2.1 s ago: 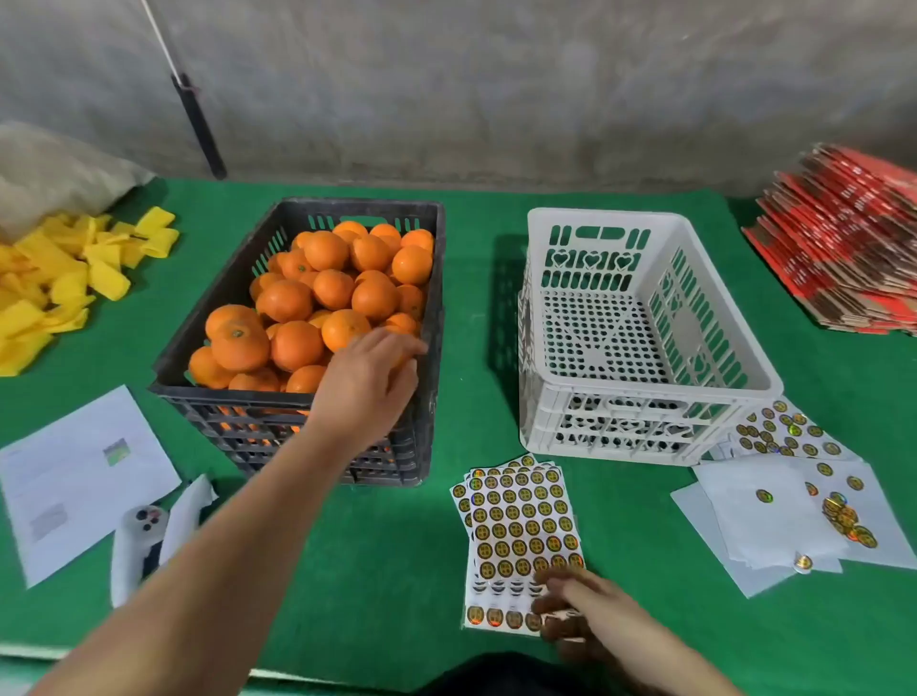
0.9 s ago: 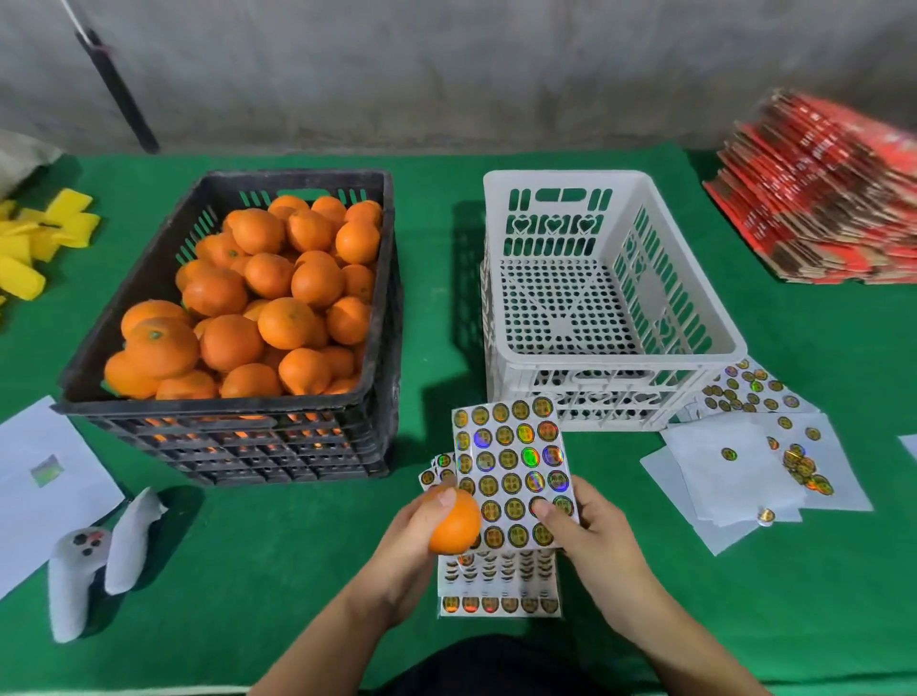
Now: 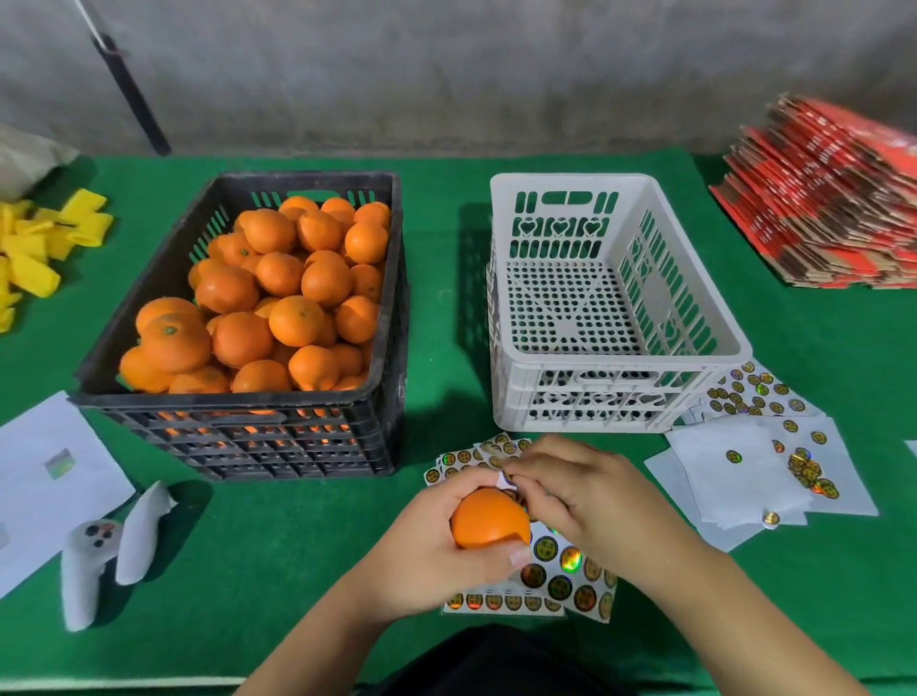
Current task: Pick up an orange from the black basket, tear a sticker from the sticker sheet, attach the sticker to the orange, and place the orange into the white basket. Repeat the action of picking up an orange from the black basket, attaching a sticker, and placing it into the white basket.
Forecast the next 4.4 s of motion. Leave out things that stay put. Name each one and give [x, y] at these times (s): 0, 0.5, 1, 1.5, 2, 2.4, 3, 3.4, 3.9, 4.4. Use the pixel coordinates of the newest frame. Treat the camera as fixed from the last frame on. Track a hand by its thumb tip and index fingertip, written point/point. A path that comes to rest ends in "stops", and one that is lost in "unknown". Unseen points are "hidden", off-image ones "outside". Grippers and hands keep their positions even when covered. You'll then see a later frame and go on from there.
holographic sticker sheet: [556, 557] [555, 566] [551, 561] [515, 482] [482, 442] [455, 394] [424, 336] [454, 332] [491, 361] [498, 441]
orange: [490, 519] [495, 525] [495, 521] [472, 500] [465, 473] [455, 434] [521, 207] stops
orange: [297, 320] [297, 320] [297, 320] [297, 320] [297, 320] [297, 320] [297, 320] [309, 307] [425, 400] [464, 461]
left hand: [528, 544]/[521, 495] [538, 559]/[530, 507] [540, 547]/[529, 504] [517, 493]/[513, 465] [455, 431]/[484, 434] [444, 421]/[472, 422] [393, 339]/[411, 347] [342, 327]/[307, 286] [457, 395]/[455, 359] [513, 506]/[473, 364]
right hand: [521, 490]/[505, 466] [519, 500]/[502, 482] [516, 493]/[497, 466] [542, 429]/[535, 418] [492, 499]/[485, 448] [465, 507]/[469, 424] [484, 394]/[472, 380] [500, 396]/[486, 366] [526, 411]/[530, 362] [492, 425]/[484, 409]

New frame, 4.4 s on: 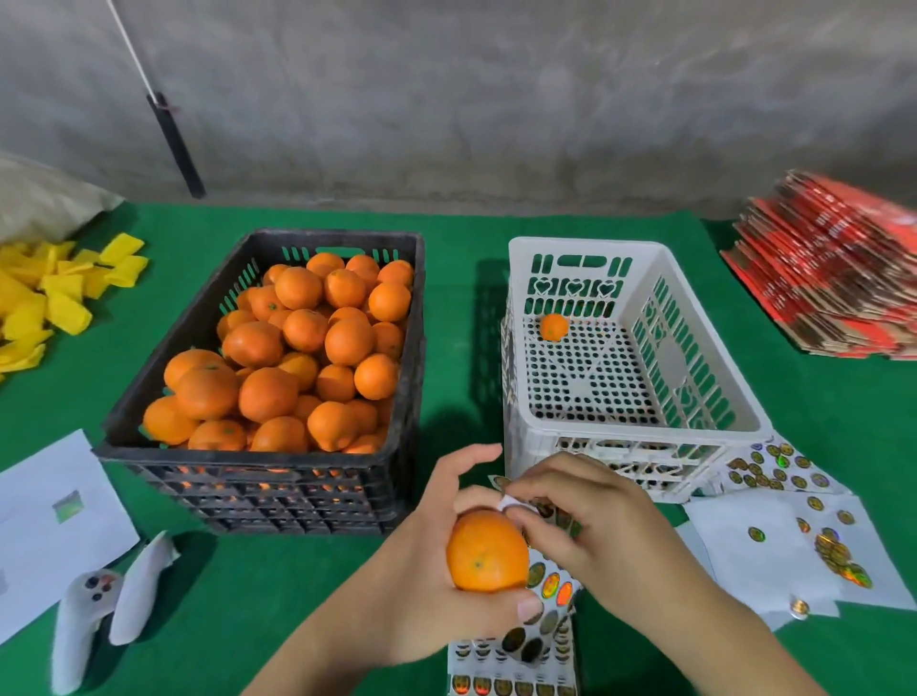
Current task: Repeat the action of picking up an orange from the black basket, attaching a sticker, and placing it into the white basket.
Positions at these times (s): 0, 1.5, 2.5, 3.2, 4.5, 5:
holographic sticker sheet: [542, 577] [526, 480] [511, 477] [528, 463] [555, 504] [548, 526]
orange: [487, 551] [487, 524] [572, 376] stops
orange: [375, 376] [375, 376] [375, 376] [373, 361] [489, 481] [490, 496]
left hand: [535, 601]/[497, 444] [463, 458]/[505, 475] [360, 396]/[361, 364] [390, 377]/[365, 334] [532, 526]/[507, 398] [534, 542]/[519, 431]
right hand: [513, 508]/[504, 488] [459, 593]/[480, 487] [535, 463]/[531, 436] [558, 451]/[546, 420] [549, 442]/[542, 435] [555, 441]/[553, 453]

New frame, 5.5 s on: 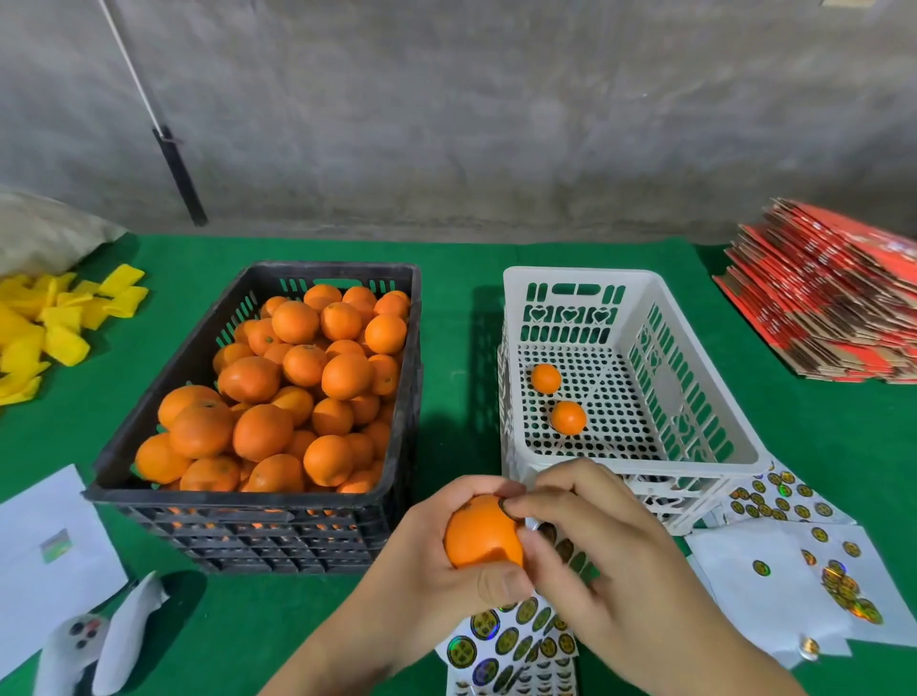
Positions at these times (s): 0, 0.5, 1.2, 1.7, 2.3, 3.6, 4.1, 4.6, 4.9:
holographic sticker sheet: [516, 610] [500, 552] [482, 466] [519, 446] [550, 554] [534, 582] [490, 499] [518, 482] [530, 496]
orange: [484, 535] [529, 476] [539, 354] stops
orange: [345, 376] [345, 376] [350, 371] [400, 444] [472, 518] [515, 497] [572, 357] stops
orange: [328, 459] [328, 459] [328, 459] [328, 459] [328, 459] [328, 459] [328, 459] [350, 451] [402, 498]
left hand: [538, 571]/[526, 487] [462, 465]/[476, 454] [370, 392]/[360, 339] [400, 435]/[429, 409] [517, 573]/[466, 451] [456, 435]/[500, 443] [423, 420]/[428, 392] [368, 440]/[376, 429] [436, 445]/[458, 406]
right hand: [522, 536]/[511, 496] [505, 542]/[533, 422] [546, 474]/[525, 458] [584, 455]/[563, 439] [531, 499]/[529, 457] [502, 566]/[518, 444] [533, 495]/[511, 486] [560, 489]/[533, 466] [573, 493]/[546, 467]

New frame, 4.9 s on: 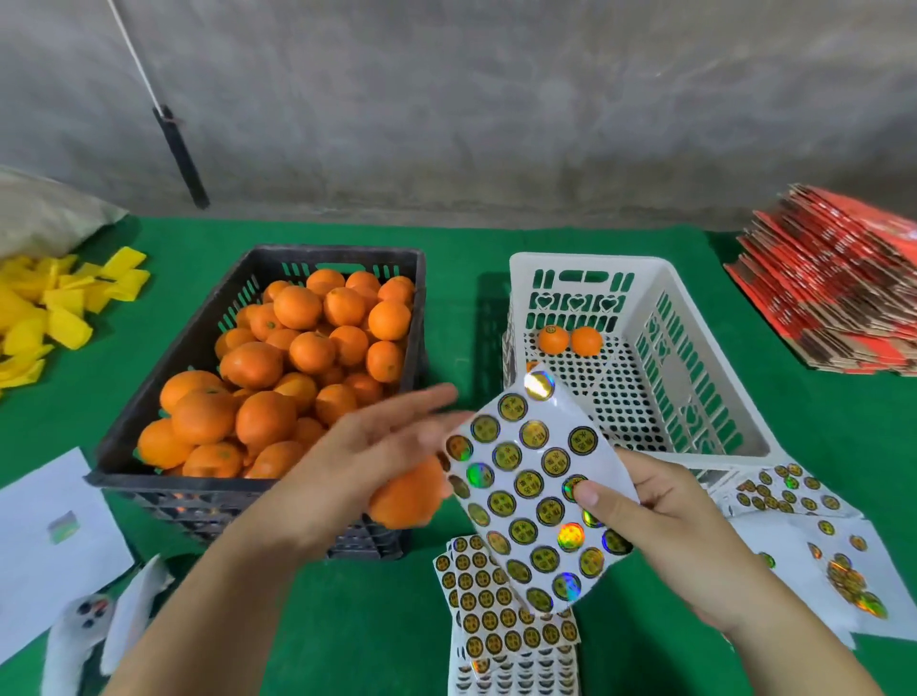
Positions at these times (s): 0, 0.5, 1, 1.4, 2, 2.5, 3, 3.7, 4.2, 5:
holographic sticker sheet: [537, 488] [562, 514] [590, 556] [562, 448] [535, 408] [528, 414] [533, 453] [531, 476] [561, 582] [516, 625]
orange: [407, 491] [470, 533] [485, 530] [495, 516] [501, 507] [562, 414] [610, 341] stops
orange: [337, 403] [337, 403] [337, 403] [337, 403] [337, 403] [337, 403] [341, 402] [431, 467] [493, 541] [502, 537]
left hand: [442, 436]/[464, 395] [536, 535]/[529, 534] [548, 559]/[550, 510] [477, 455]/[517, 457] [484, 462]/[544, 461] [456, 421]/[479, 418] [337, 411]/[344, 379] [468, 485]/[441, 443] [537, 595]/[507, 455] [546, 573]/[550, 485]
right hand: [581, 486]/[554, 459] [537, 516]/[532, 464] [575, 465]/[555, 467] [518, 527]/[508, 496] [496, 561]/[479, 485] [568, 465]/[544, 421] [556, 465]/[544, 445] [571, 490]/[588, 432] [538, 494]/[527, 461] [547, 591]/[502, 492]

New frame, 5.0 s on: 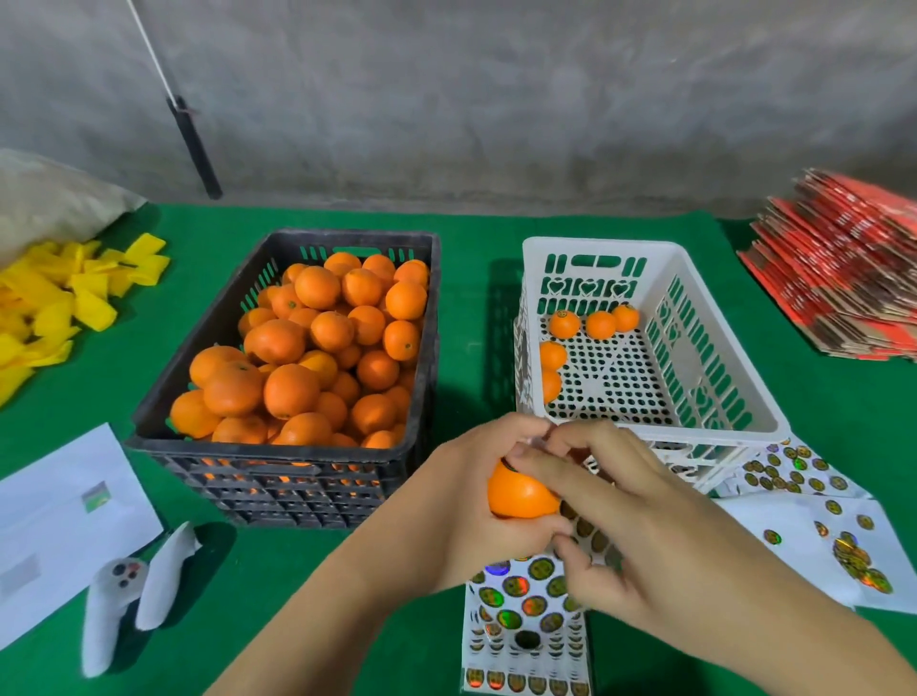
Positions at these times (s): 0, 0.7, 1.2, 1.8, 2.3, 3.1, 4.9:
holographic sticker sheet: [533, 567] [517, 471] [532, 433] [572, 429] [549, 445] [595, 496] [539, 439]
orange: [521, 487] [576, 365] stops
orange: [291, 390] [291, 390] [292, 381] [472, 441] [510, 492] [516, 512] [610, 349]
left hand: [561, 522]/[565, 442] [501, 430]/[487, 355] [323, 404]/[307, 360] [467, 394]/[478, 408] [564, 532]/[516, 386] [577, 586]/[546, 398] [390, 399]/[365, 393]
right hand: [562, 538]/[521, 445] [576, 419]/[592, 344] [575, 439]/[565, 444] [641, 429]/[630, 416] [576, 453]/[571, 410] [662, 396]/[652, 392] [595, 441]/[576, 420]

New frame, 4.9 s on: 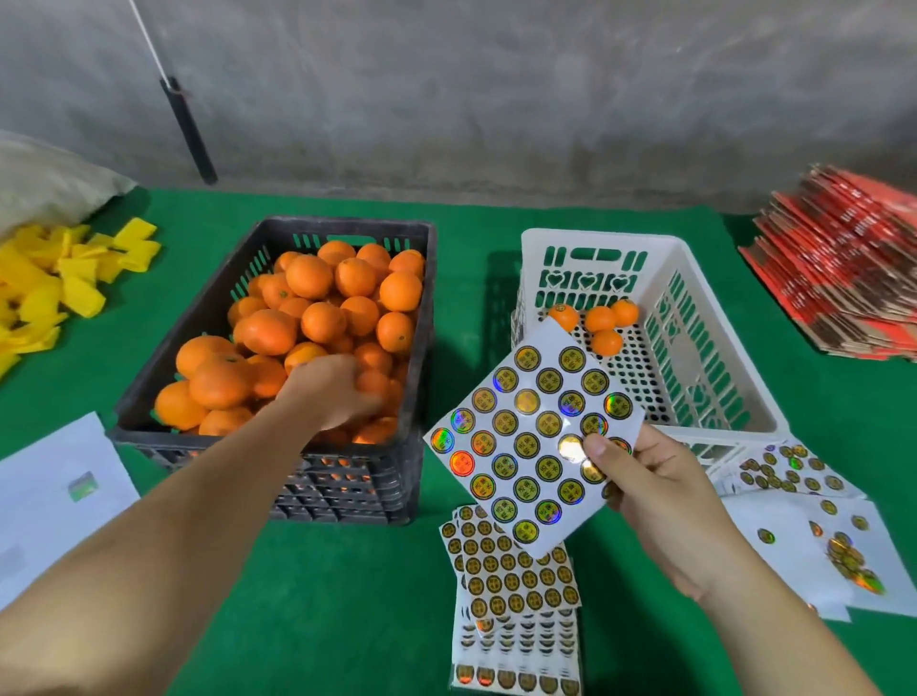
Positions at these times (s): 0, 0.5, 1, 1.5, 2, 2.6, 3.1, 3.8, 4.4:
holographic sticker sheet: [534, 438] [546, 459] [563, 538] [567, 505] [584, 588] [482, 569] [523, 560] [497, 434] [532, 435]
orange: [371, 390] [486, 439] [530, 501] [527, 533] [541, 558] [514, 541] [574, 403] [601, 344] [601, 344]
orange: [294, 426] [294, 426] [294, 426] [294, 426] [294, 426] [294, 426] [294, 426] [292, 416] [376, 402]
left hand: [383, 393]/[358, 386] [497, 445]/[507, 413] [542, 549]/[511, 402] [536, 584]/[537, 428] [551, 608]/[547, 445] [542, 573]/[546, 486] [462, 480]/[474, 438] [318, 431]/[296, 408] [359, 381]/[423, 379]
right hand: [592, 442]/[573, 419] [597, 461]/[575, 422] [560, 454]/[554, 423] [587, 485]/[563, 459] [584, 496]/[567, 466] [555, 561]/[523, 509] [557, 453]/[592, 356] [536, 441]/[525, 419] [598, 465]/[570, 424]

